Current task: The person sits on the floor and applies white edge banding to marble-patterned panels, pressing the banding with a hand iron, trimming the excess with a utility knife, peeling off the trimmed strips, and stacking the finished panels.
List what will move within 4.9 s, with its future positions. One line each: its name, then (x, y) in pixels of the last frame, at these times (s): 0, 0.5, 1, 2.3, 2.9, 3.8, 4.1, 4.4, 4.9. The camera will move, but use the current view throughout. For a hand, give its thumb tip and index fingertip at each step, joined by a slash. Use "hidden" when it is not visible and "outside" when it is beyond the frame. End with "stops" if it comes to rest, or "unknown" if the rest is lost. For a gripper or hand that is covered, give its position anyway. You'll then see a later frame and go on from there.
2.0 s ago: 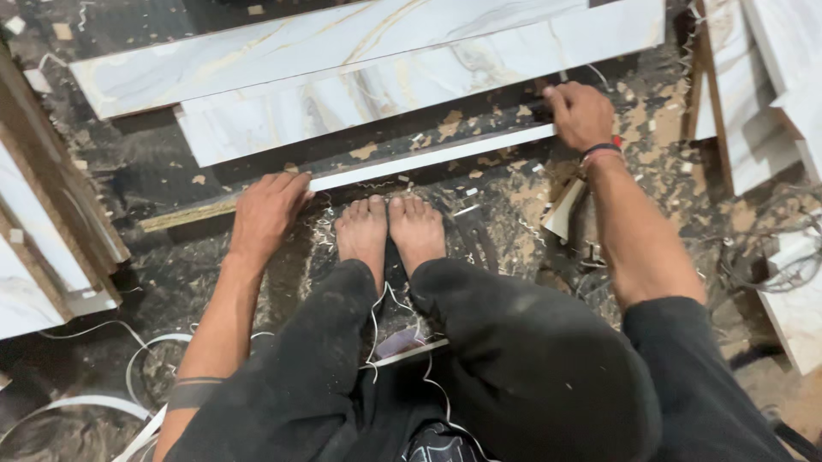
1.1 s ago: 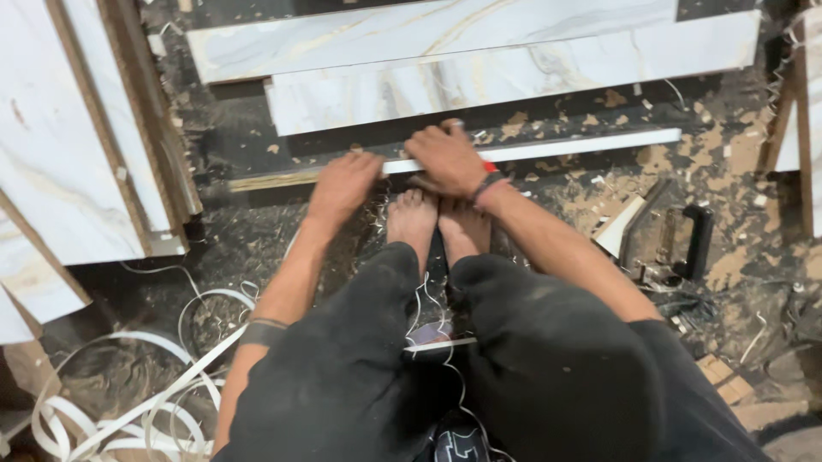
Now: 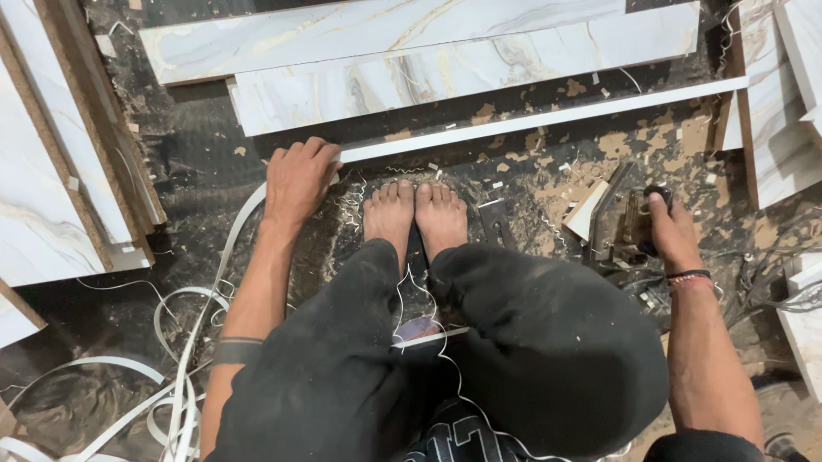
narrow brown-grey marble-patterned panel: (514, 126) (517, 124) (508, 126) (511, 125) (518, 123) (509, 124) (492, 128) (493, 126) (502, 124)
metal hand iron with black handle: (629, 221) (584, 157) (456, 134) (419, 135) (414, 137) (347, 161) (283, 179) (257, 182) (234, 187)
long white edge banding strip: (221, 263) (178, 230) (171, 246) (163, 261) (170, 243) (162, 270) (160, 290) (156, 305) (159, 311)
left hand: (341, 165)/(338, 152) (338, 166)/(337, 150) (341, 164)/(339, 151) (343, 162)/(340, 150) (332, 164)/(329, 153) (333, 164)/(329, 150) (310, 160)/(307, 154) (316, 157)/(314, 152) (326, 153)/(323, 155)
right hand: (655, 197)/(658, 208) (623, 120)/(611, 132) (482, 88)/(490, 96) (459, 92)/(463, 89) (437, 110)/(441, 103) (385, 130)/(391, 116) (338, 142)/(350, 129) (332, 141)/(347, 131) (326, 138)/(344, 136)

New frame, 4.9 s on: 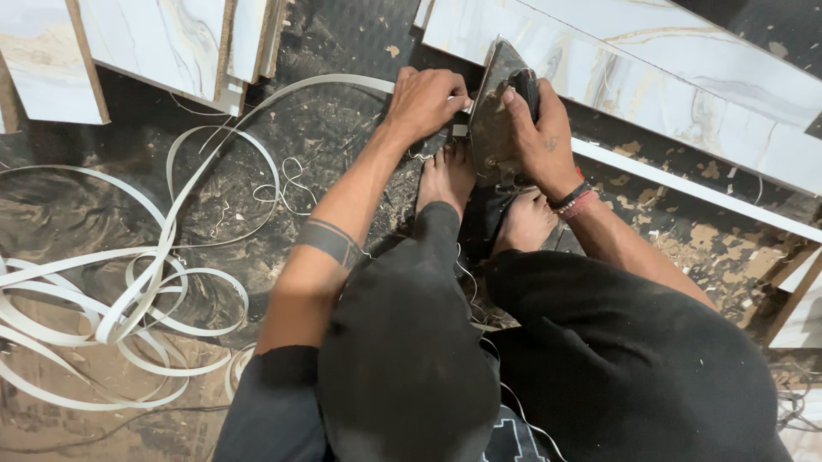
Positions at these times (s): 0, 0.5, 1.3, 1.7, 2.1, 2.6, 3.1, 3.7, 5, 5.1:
narrow brown-grey marble-patterned panel: (637, 167) (646, 170) (647, 171) (683, 186) (713, 197) (722, 198) (683, 186) (659, 177) (638, 170) (639, 171)
metal hand iron with black handle: (501, 110) (501, 112) (519, 119) (625, 159) (650, 167) (651, 168) (624, 156) (524, 118) (514, 114) (512, 112)
long white edge banding strip: (205, 164) (202, 157) (185, 119) stops
left hand: (467, 101)/(459, 101) (465, 95)/(456, 97) (453, 116)/(464, 80) (462, 109)/(476, 94) (476, 110)/(476, 105) (614, 158)/(610, 150) (471, 101)/(470, 93) (472, 117)/(476, 103) (409, 71)/(421, 66) (409, 66)/(419, 61)
right hand: (509, 93)/(517, 99) (508, 94)/(519, 97) (524, 101)/(536, 102) (649, 139)/(649, 149) (675, 147)/(672, 157) (675, 148)/(672, 157) (643, 138)/(646, 145) (528, 101)/(539, 92) (482, 125)/(499, 106) (479, 121)/(496, 102)

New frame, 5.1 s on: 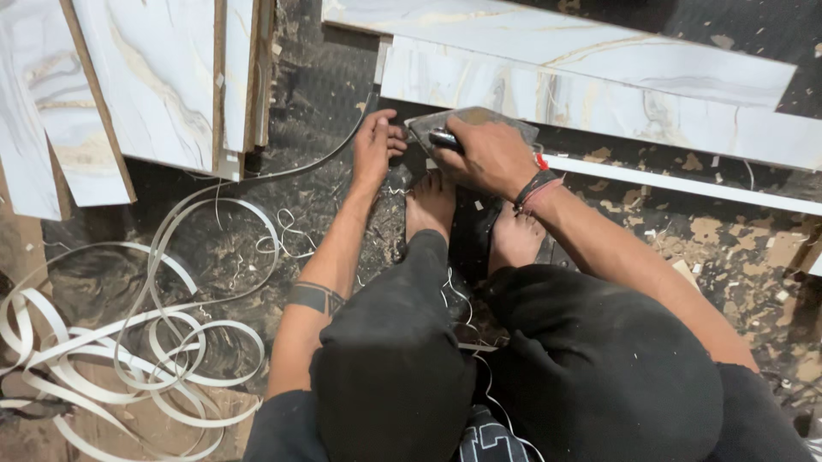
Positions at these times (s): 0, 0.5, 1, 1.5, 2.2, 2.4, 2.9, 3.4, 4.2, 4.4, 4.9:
narrow brown-grey marble-patterned panel: (622, 175) (659, 183) (645, 180) (623, 175) (636, 179) (641, 179) (633, 177) (644, 179) (648, 179) (622, 177) (631, 176)
metal hand iron with black handle: (467, 140) (571, 162) (561, 161) (467, 142) (479, 144) (506, 148) (636, 173) (545, 159) (587, 164) (658, 177) (677, 295)
left hand: (384, 117)/(395, 111) (434, 142)/(437, 134) (405, 121)/(423, 116) (345, 127)/(373, 128) (377, 125)/(387, 117) (410, 138)/(417, 123) (418, 125)/(429, 127) (397, 117)/(415, 116) (446, 153)/(452, 136) stops
right hand: (438, 152)/(453, 133) (557, 172)/(568, 158) (547, 177)/(556, 161) (435, 158)/(451, 143) (440, 159)/(456, 147) (473, 161)/(488, 148) (628, 190)/(638, 174) (518, 173)/(531, 158) (560, 175)/(570, 153) (645, 184)/(654, 171) (690, 283)/(682, 292)

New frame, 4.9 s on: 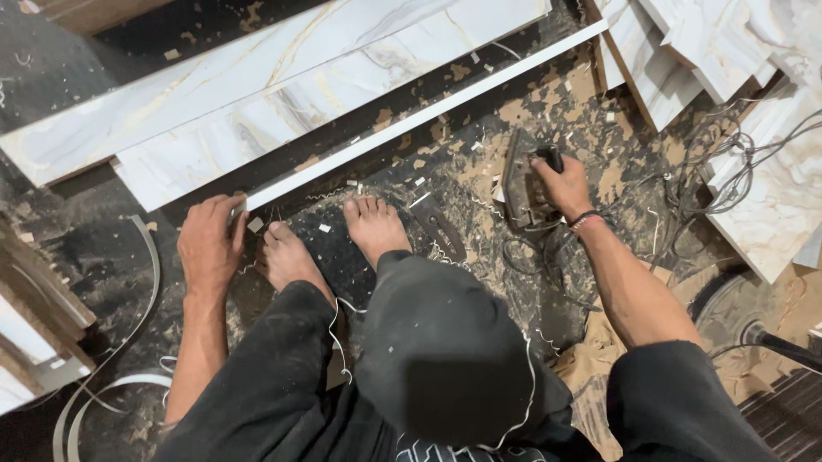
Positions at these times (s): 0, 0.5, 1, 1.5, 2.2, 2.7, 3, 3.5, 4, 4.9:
narrow brown-grey marble-patterned panel: (421, 117) (442, 108) (354, 175) (378, 158) (376, 158) (396, 153) (400, 152) (401, 148) (394, 141) (302, 203)
left hand: (248, 215)/(241, 197) (259, 206)/(257, 192) (329, 187)/(299, 146) (223, 256)/(183, 230) (173, 223)/(171, 234) (237, 198)/(237, 209) (243, 202)/(231, 219) (200, 204)/(221, 211) (132, 229)/(162, 215) (257, 407)/(184, 353)
right hand: (537, 160)/(540, 170) (395, 142)/(383, 124) (333, 192)/(318, 165) (335, 193)/(321, 169) (313, 207)/(315, 175) (293, 178)/(323, 175) (406, 105)/(427, 112) (307, 189)/(322, 175) (351, 178)/(339, 161) (575, 81)/(560, 78)

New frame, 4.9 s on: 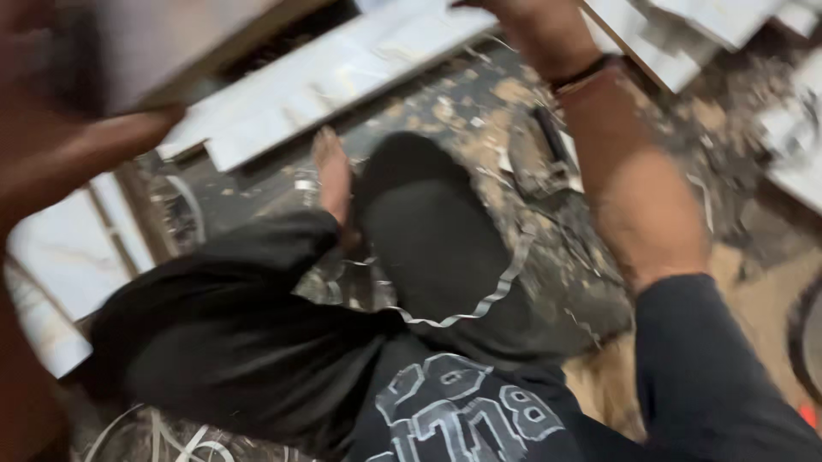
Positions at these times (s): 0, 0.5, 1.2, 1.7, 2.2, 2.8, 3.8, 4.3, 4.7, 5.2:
narrow brown-grey marble-patterned panel: (238, 32) (298, 54) (343, 228) (328, 221) (327, 222) (329, 225) (372, 228) (350, 200) (359, 195) (387, 189)
flat slotted steel trimming blade: hidden hidden (585, 187) (582, 150) (596, 121) (587, 90) (544, 106) (534, 121) (285, 131) (233, 132)
left hand: (192, 126)/(133, 22) (228, 223)/(181, 122) (327, 265)/(315, 206) (327, 249)/(318, 199) (328, 250)/(320, 199) (340, 252)/(330, 199) (155, 262)/(143, 265) (188, 245)/(173, 214) (180, 237)/(179, 206) (223, 228)/(196, 206)
right hand: outside (459, 224)/(464, 204) (586, 211)/(601, 184) (582, 145)/(575, 137) (552, 133)/(547, 126) (539, 128)/(531, 128) (513, 147)/(506, 143) (518, 152)/(500, 154) (260, 182)/(262, 190) (197, 186)/(195, 191)

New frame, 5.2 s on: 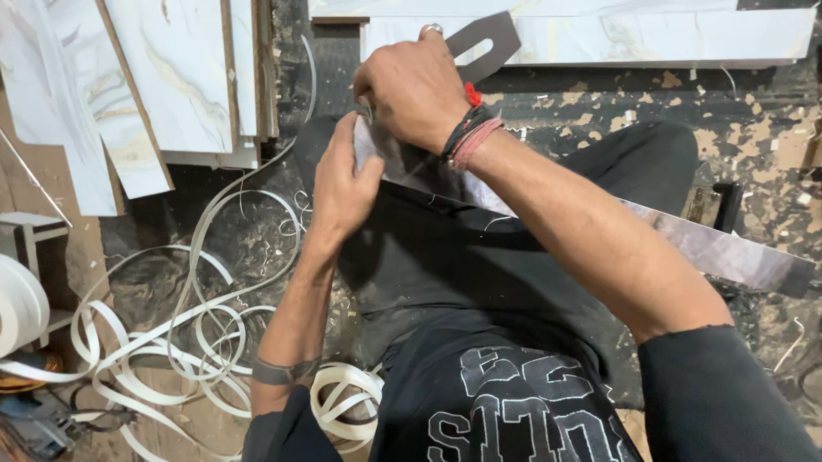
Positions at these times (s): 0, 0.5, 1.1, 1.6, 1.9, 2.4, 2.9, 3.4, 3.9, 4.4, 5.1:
narrow brown-grey marble-patterned panel: (565, 209) (588, 209) (599, 219) outside outside (464, 152) (475, 189) (482, 189) (477, 183) (503, 178) (472, 178)
flat slotted steel trimming blade: (450, 62) (441, 87) (583, 94) (808, 106) outside (648, 207) (784, 247) outside (583, 148) (373, 104) (541, 157)
left hand: (373, 154)/(353, 112) (381, 156)/(359, 106) (384, 118)/(378, 120) (489, 141)/(479, 115) (655, 120)/(650, 15) (465, 159)/(456, 108) (450, 191)/(451, 163) (457, 190)/(455, 161) (467, 194)/(470, 168) (486, 198)/(490, 177) (466, 188)/(474, 164)
right hand: (374, 99)/(368, 102) (364, 70)/(363, 73) (598, 263)/(561, 264) (794, 139)/(820, 122) (792, 39)/outside (525, 199)/(550, 184) (779, 226)/(776, 216) (748, 207)/(744, 198) (515, 162)/(507, 161) (318, 125)/(314, 126) (507, 182)/(527, 124)

